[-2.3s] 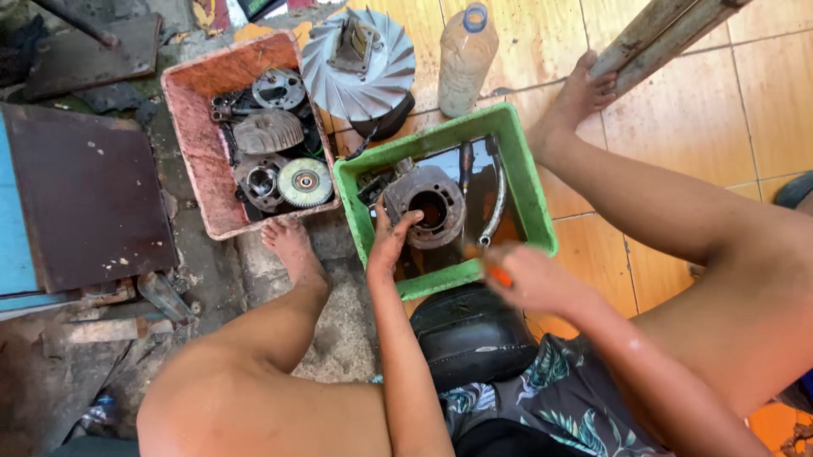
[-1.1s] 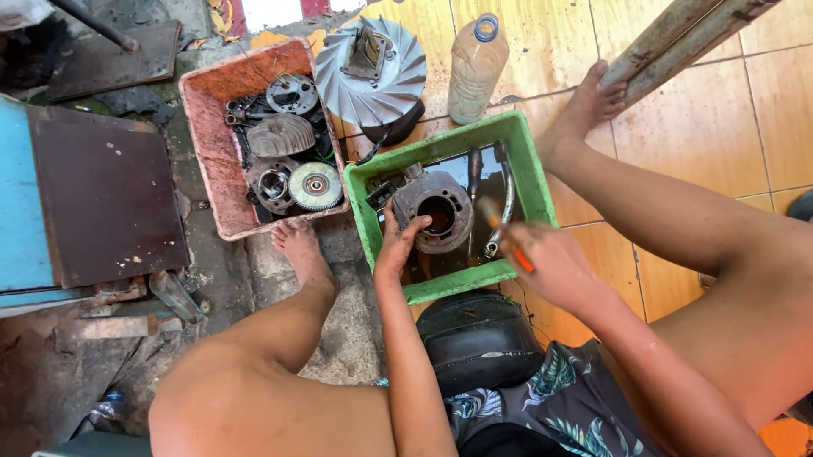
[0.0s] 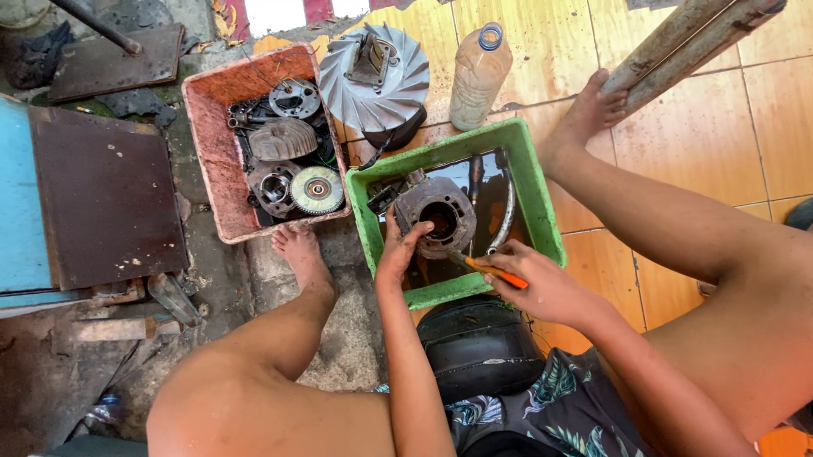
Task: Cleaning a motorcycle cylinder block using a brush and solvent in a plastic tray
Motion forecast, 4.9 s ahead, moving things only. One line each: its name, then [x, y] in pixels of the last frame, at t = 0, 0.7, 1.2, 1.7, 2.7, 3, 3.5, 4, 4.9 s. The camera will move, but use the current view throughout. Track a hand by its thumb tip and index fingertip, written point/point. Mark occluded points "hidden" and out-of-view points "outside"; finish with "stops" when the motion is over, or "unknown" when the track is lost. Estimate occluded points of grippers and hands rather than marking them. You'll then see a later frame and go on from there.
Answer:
paintbrush with orange handle: [485, 268] [498, 259] [488, 267] [479, 274] [487, 255] [495, 227] [490, 201] [497, 205] [490, 201]
right hand: [485, 276]/[481, 269] [493, 268]/[489, 261] [484, 279]/[480, 275] [480, 289]/[480, 275] [484, 267]/[478, 258] [487, 231]/[471, 226] [486, 208]/[470, 197] [497, 208]/[478, 200] [485, 204]/[481, 210]

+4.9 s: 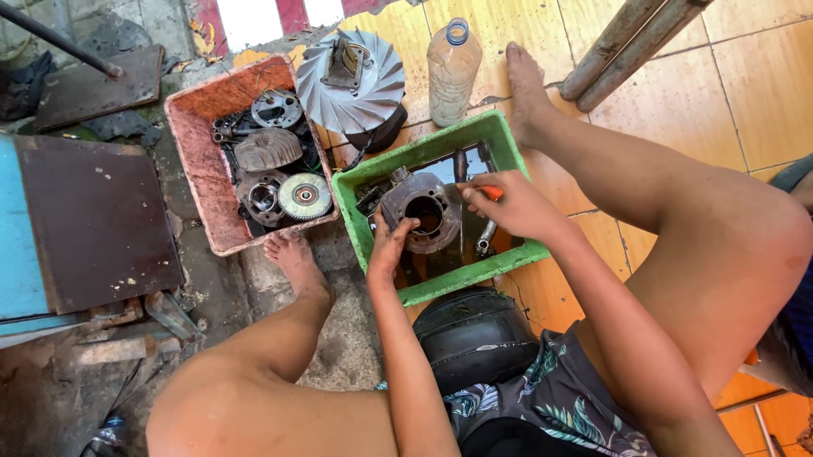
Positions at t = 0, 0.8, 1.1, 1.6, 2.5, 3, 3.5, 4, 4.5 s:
paintbrush with orange handle: [470, 190] [444, 137] [395, 131] [348, 214] [342, 199] [352, 195] [358, 191] stops
clear plastic bottle with blue neck: [452, 74] [452, 74] [452, 74] [452, 74] [459, 10] [481, 107] [486, 94] [488, 90] [487, 86]
left hand: [416, 220]/[381, 203] [414, 214]/[368, 198] [373, 197]/[351, 183] [354, 200]/[361, 193] [354, 202]/[369, 200] [368, 200]/[379, 198] [377, 199]/[381, 190] stops
right hand: [465, 194]/[463, 200] [429, 149]/[434, 142] [402, 131]/[399, 121] [429, 203]/[424, 182] [440, 43]/outside [487, 149]/[448, 101] [491, 140]/[444, 103] [494, 129]/[444, 104] [490, 122]/[441, 108]

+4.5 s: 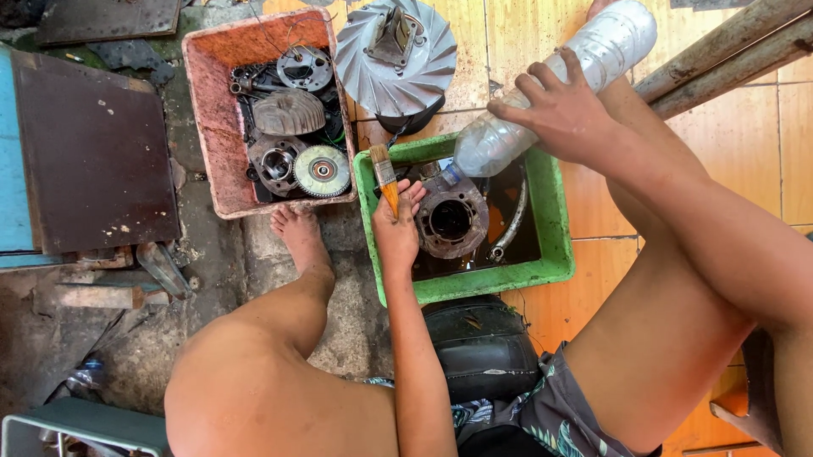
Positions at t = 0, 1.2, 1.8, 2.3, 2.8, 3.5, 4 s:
paintbrush with orange handle: [386, 180] [380, 186] [382, 190] [383, 189] [374, 189] [437, 178] [440, 146]
clear plastic bottle with blue neck: [553, 93] [589, 114] [601, 122] [531, 92] [509, 57] stops
left hand: [404, 194]/[410, 183] [398, 201]/[403, 192] [399, 203]/[404, 197] [397, 203]/[403, 195] [386, 201]/[397, 199] [429, 177]/[468, 162] [446, 245]/[435, 222]
right hand: [542, 130]/[493, 106] [578, 151]/[521, 136] [599, 157]/[534, 141] [524, 120]/[533, 51] [476, 84]/[532, 44] [468, 236]/[435, 185] [428, 167]/[444, 161]

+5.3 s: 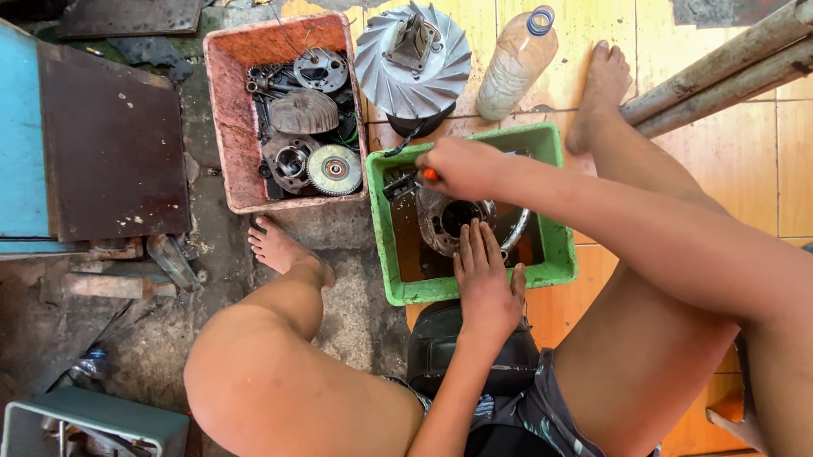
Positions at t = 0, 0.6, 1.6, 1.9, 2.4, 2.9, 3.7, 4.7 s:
paintbrush with orange handle: [429, 176] [464, 162] [499, 180] [508, 186] [517, 192] [514, 227] [517, 204] [497, 153]
left hand: [519, 265]/[484, 225] [517, 266]/[485, 225] [516, 262]/[484, 224] [514, 262]/[482, 224] [500, 265]/[471, 222] [489, 268]/[470, 221] [473, 262]/[470, 218] [488, 270]/[479, 223]
right hand: [424, 189]/[433, 190] [455, 170]/[457, 169] [488, 194]/[498, 198] [496, 191]/[491, 194] [509, 194]/[504, 198] [504, 224]/[501, 236] [511, 222]/[509, 222] [488, 166]/[490, 171]

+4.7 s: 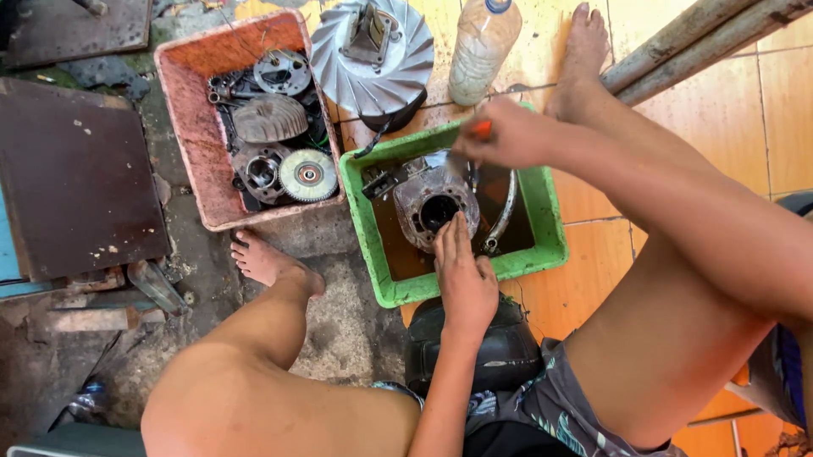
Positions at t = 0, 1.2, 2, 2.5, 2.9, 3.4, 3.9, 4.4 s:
paintbrush with orange handle: [470, 140] [420, 153] [398, 159] [376, 211] [375, 191] [375, 221] [379, 217] [377, 213]
left hand: [474, 261]/[460, 215] [479, 260]/[460, 214] [482, 265]/[461, 215] [483, 266]/[465, 219] [484, 270]/[470, 223] [484, 264]/[476, 232] [483, 262]/[468, 222] [483, 267]/[473, 230]
right hand: [463, 155]/[465, 160] [421, 156]/[427, 150] [394, 173]/[408, 179] [375, 224]/[391, 221] [373, 210]/[385, 208] [376, 224]/[387, 225] [376, 226]/[391, 227] [375, 223]/[388, 219]

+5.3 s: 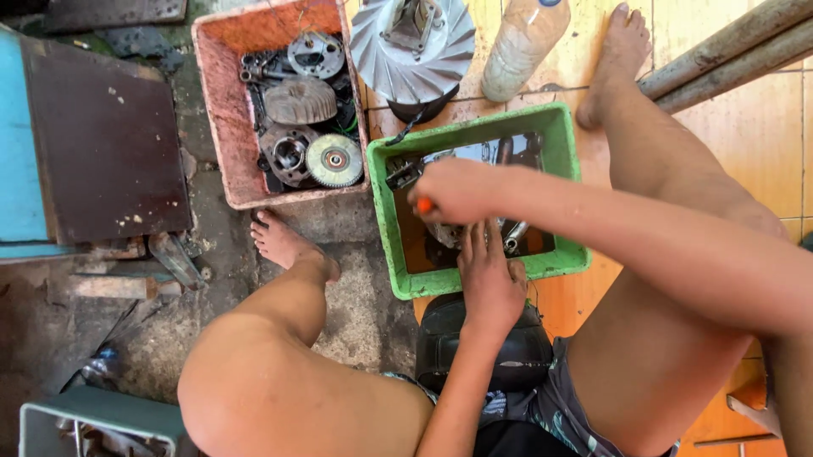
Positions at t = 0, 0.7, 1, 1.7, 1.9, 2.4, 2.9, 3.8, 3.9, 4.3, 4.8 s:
paintbrush with orange handle: [424, 207] [429, 201] [430, 194] [428, 182] [427, 178] [435, 162] [429, 180] [428, 180] [437, 154] [434, 165] [427, 178]
right hand: [424, 208]/[439, 208] [419, 213]/[427, 213] [425, 205]/[435, 205] [426, 192]/[438, 185] [424, 195]/[436, 191] [433, 180]/[447, 176] [425, 194]/[440, 193] [418, 192]/[434, 197] [436, 176]/[448, 178] [435, 177]/[445, 175] [424, 191]/[438, 191]

